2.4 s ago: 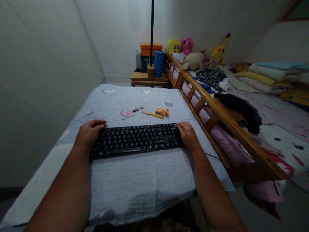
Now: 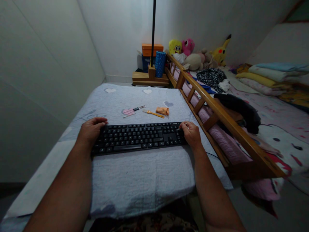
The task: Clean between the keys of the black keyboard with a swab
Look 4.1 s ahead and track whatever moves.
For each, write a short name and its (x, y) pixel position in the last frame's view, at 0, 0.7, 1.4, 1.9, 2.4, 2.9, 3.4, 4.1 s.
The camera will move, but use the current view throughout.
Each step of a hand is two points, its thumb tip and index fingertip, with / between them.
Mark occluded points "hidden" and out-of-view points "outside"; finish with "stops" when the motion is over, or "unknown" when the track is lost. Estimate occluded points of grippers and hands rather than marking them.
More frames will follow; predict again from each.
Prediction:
small cotton swab: (181, 128) (180, 127) (182, 126) (185, 126) (188, 126) (186, 125) (180, 124) (179, 124)
right hand: (182, 124)/(180, 129) (182, 124)/(179, 128) (184, 123)/(182, 127) (187, 122)/(185, 127) (190, 122)/(187, 126) (186, 123)/(185, 127) (180, 124)/(178, 127) (182, 123)/(178, 126)

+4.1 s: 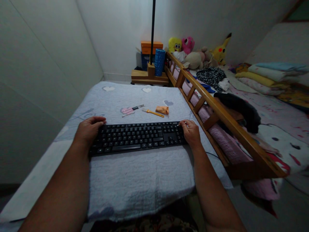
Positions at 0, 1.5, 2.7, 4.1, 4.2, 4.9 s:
small cotton swab: (180, 124) (182, 133) (185, 127) (187, 133) (188, 133) (188, 138)
right hand: (182, 122)/(179, 125) (184, 131)/(182, 136) (186, 127)/(182, 127) (189, 130)/(186, 135) (189, 130)/(187, 136) (188, 132)/(188, 139)

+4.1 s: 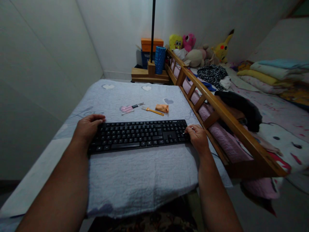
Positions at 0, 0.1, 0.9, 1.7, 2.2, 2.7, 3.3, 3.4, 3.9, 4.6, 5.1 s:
small cotton swab: (186, 131) (187, 132) (188, 136) (181, 125) (181, 127) (183, 130) (184, 134) (184, 134) (178, 127) (178, 128) (179, 132)
right hand: (188, 128)/(186, 134) (189, 129)/(186, 134) (188, 131)/(187, 137) (182, 125)/(178, 125) (182, 126)/(178, 127) (184, 128)/(181, 132) (185, 130)/(183, 136) (185, 130)/(183, 136) (179, 126)/(174, 127) (178, 126)/(175, 128) (180, 130)/(178, 134)

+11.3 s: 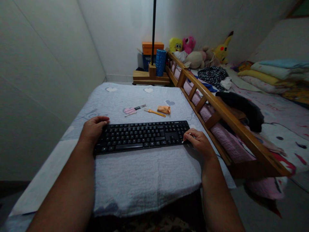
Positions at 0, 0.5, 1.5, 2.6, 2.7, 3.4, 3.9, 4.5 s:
small cotton swab: (185, 139) (185, 139) (191, 139) (190, 135) (190, 135) (186, 135) (183, 136) (188, 135)
right hand: (185, 134)/(184, 142) (184, 135)/(184, 141) (191, 134)/(190, 140) (191, 132)/(189, 137) (191, 131)/(188, 137) (188, 133)/(185, 137) (185, 133)/(183, 138) (190, 131)/(187, 137)

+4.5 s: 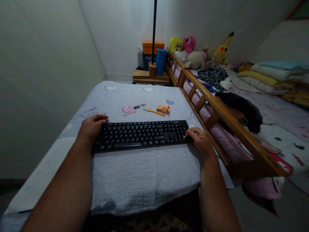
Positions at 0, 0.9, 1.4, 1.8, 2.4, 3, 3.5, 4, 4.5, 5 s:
right hand: (188, 131)/(186, 136) (186, 131)/(185, 137) (184, 132)/(181, 137) (183, 132)/(180, 137) (183, 133)/(181, 140) (185, 131)/(183, 137) (183, 132)/(181, 137) (188, 130)/(187, 136) stops

